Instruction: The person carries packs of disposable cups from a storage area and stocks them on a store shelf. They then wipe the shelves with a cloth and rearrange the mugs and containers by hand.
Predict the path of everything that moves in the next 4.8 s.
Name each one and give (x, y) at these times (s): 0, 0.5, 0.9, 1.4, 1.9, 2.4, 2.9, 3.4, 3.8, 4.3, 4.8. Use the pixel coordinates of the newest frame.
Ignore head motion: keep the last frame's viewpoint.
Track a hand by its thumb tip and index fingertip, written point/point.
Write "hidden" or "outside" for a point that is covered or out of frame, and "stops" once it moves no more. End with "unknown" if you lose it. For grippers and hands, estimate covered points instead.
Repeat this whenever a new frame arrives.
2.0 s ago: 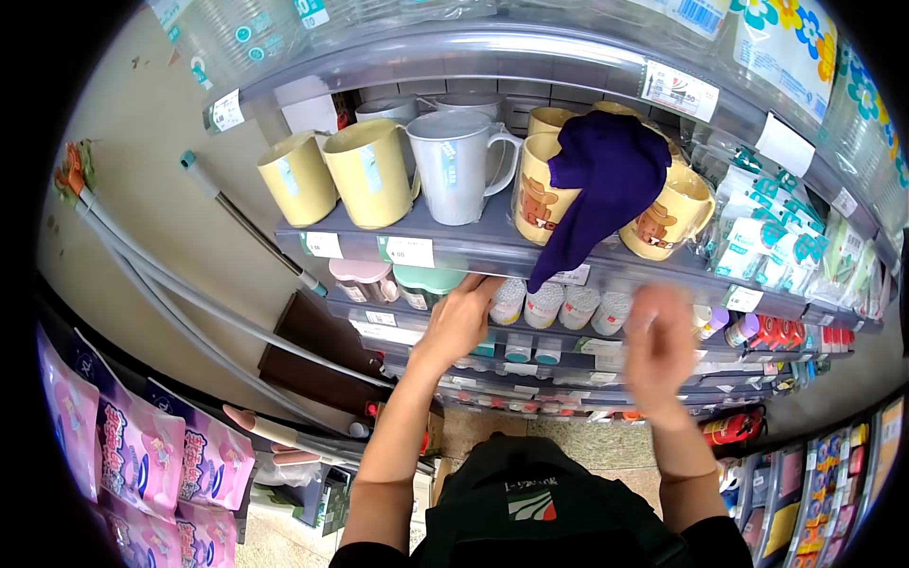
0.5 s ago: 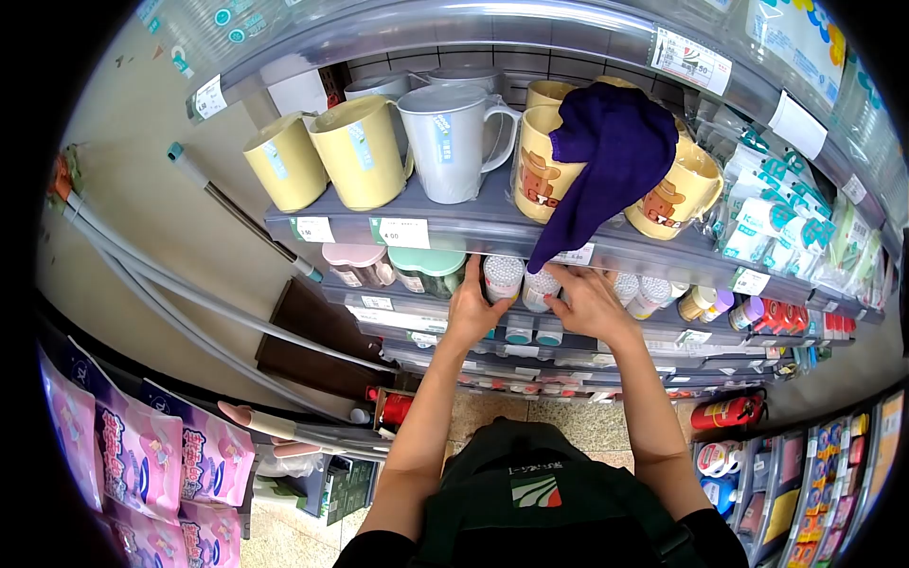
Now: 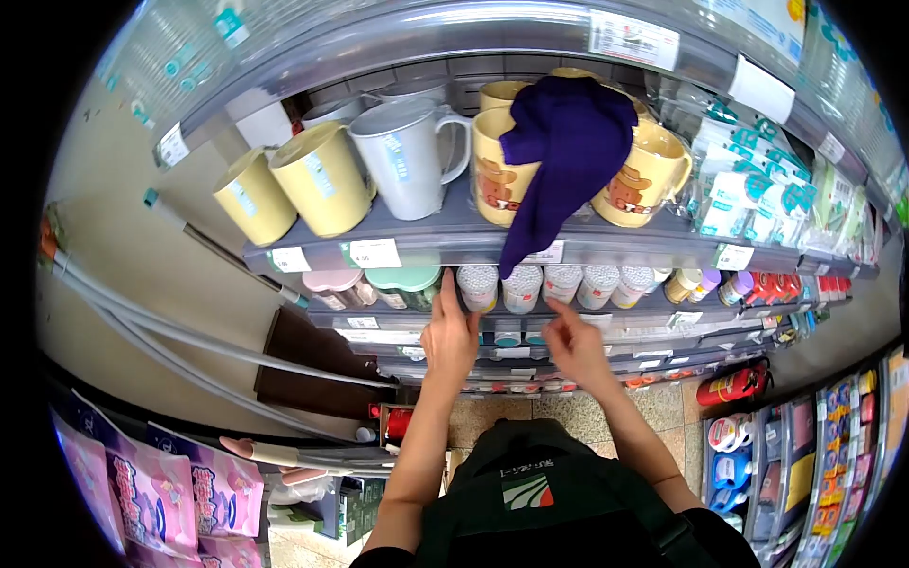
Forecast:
left hand: (480, 313)/(456, 275) (508, 296)/(518, 274) (527, 297)/(521, 267) (526, 305)/(529, 278) (558, 321)/(539, 291) (529, 313)/(523, 288) (514, 292)/(516, 272) (553, 300)/(561, 276) (613, 291)/(614, 257) (618, 294)/(622, 262) (648, 298)/(655, 267)
right hand: (547, 327)/(550, 299) (519, 356)/(535, 308) (528, 346)/(545, 304) (575, 324)/(579, 304) (565, 324)/(575, 295) (582, 303)/(594, 275) (557, 293)/(561, 266) (638, 279)/(640, 264) (639, 294)/(641, 266) (682, 285)/(679, 273) (669, 285)/(667, 273)

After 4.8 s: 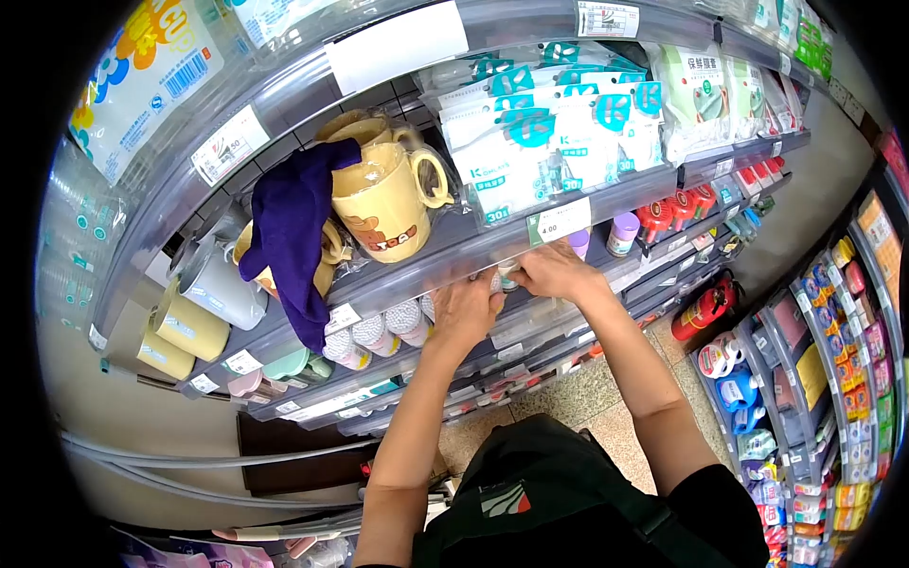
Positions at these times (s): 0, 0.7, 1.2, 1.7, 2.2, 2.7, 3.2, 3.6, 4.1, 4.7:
cream-lidded toothpick jar: hidden (548, 260) (562, 255) (557, 257) (569, 253) (573, 263) hidden hidden hidden hidden
white-lidded toothpick jar: (507, 277) (519, 261) (523, 255) (524, 259) (519, 270) stops
left hand: (499, 298)/(495, 264) (516, 273)/(509, 254) (519, 267)/(507, 241) (524, 270)/(515, 251) (524, 282)/(506, 260) (525, 283)/(504, 262) (529, 284)/(515, 259) (526, 281)/(511, 263) (525, 284)/(515, 254) (525, 280)/(514, 247)
right hand: (518, 275)/(515, 262) (553, 274)/(555, 232) (565, 269)/(566, 239) (561, 271)/(560, 241) (575, 264)/(572, 235) (516, 247)/(504, 231) (557, 276)/(525, 255) (557, 274)/(529, 255) stops

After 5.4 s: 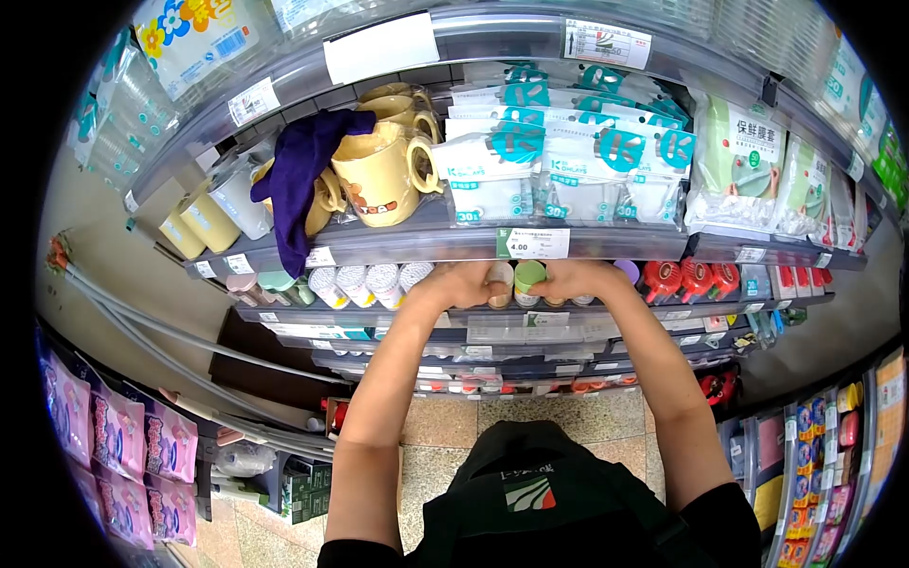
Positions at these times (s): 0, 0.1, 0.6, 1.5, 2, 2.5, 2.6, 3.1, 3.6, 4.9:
left hand: (502, 290)/(505, 257) (501, 286)/(504, 252) (504, 292)/(504, 261) (510, 292)/(508, 253) (540, 290)/(540, 259) (540, 295)/(538, 261) (539, 295)/(537, 262) (537, 295)/(536, 263) (566, 298)/(564, 263) (551, 242)/(549, 225)
right hand: (531, 296)/(527, 277) (531, 295)/(526, 277) (531, 294)/(524, 276) (561, 280)/(560, 258) (566, 295)/(554, 266) (557, 294)/(557, 268) (556, 296)/(557, 268) (563, 292)/(557, 262) (620, 281)/(619, 253) (579, 253)/(586, 232)

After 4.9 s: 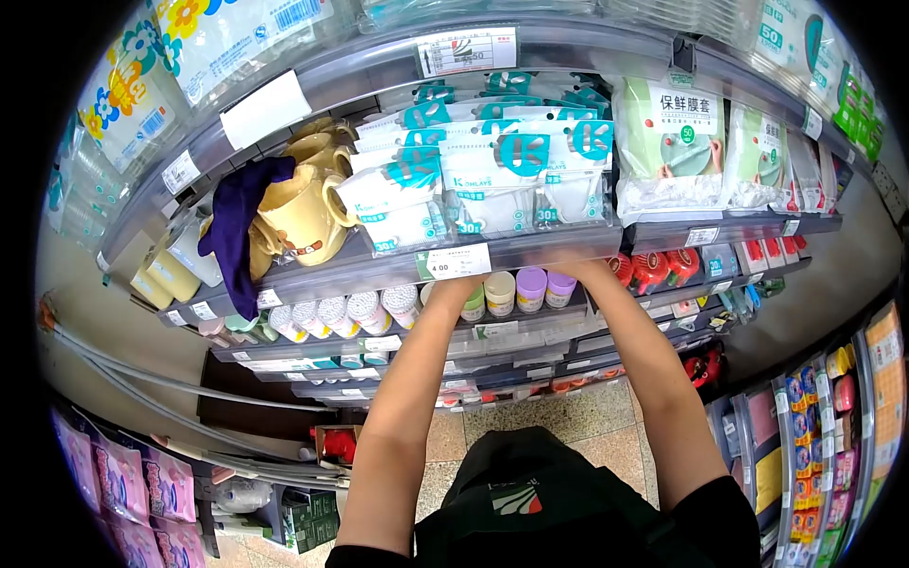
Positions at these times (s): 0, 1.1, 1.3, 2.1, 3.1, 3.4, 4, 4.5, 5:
purple cloth: (239, 223) (250, 212) (251, 200) (596, 349) hidden hidden (542, 335) (484, 290) (454, 330)
left hand: (491, 252)/(488, 236) (232, 192)/(207, 201) (216, 189)/(204, 196) (456, 342)/(449, 315) (502, 314)/(496, 269) (503, 309)/(496, 267) (496, 314)/(488, 264) (438, 322)/(433, 276) (431, 321)/(423, 280)
right hand: (517, 260)/(525, 237) (481, 378)/(477, 355) (466, 399)/(459, 379) (620, 328)/(593, 309) (560, 266)/(568, 248) (533, 272)/(543, 258) (500, 281)/(512, 264) (472, 303)/(489, 276) (435, 307)/(434, 303)

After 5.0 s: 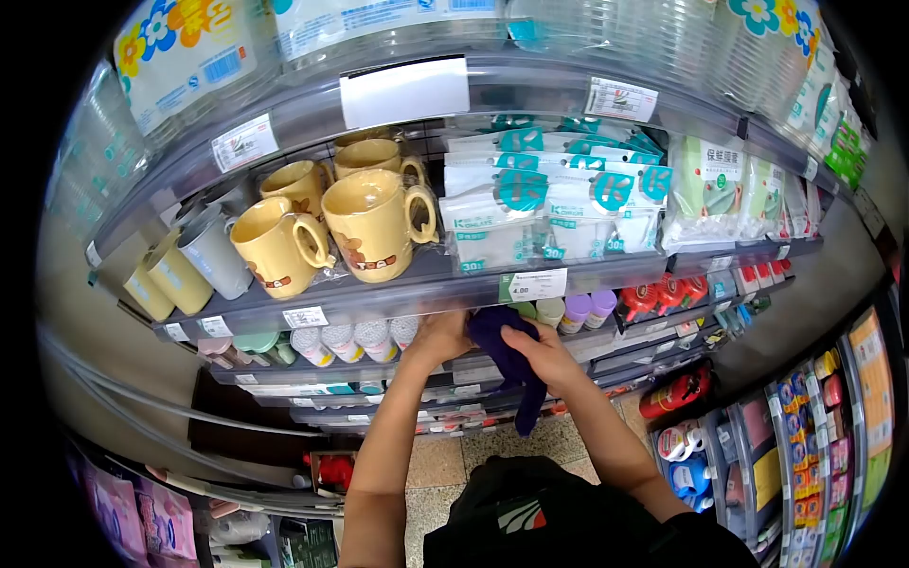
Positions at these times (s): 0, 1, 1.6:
purple cloth: (508, 352) hidden (650, 321)
left hand: (482, 344)/(471, 303) (652, 313)/(621, 283) (633, 317)/(610, 283)
right hand: (503, 329)/(495, 326) (699, 288)/(706, 277) (657, 305)/(649, 294)

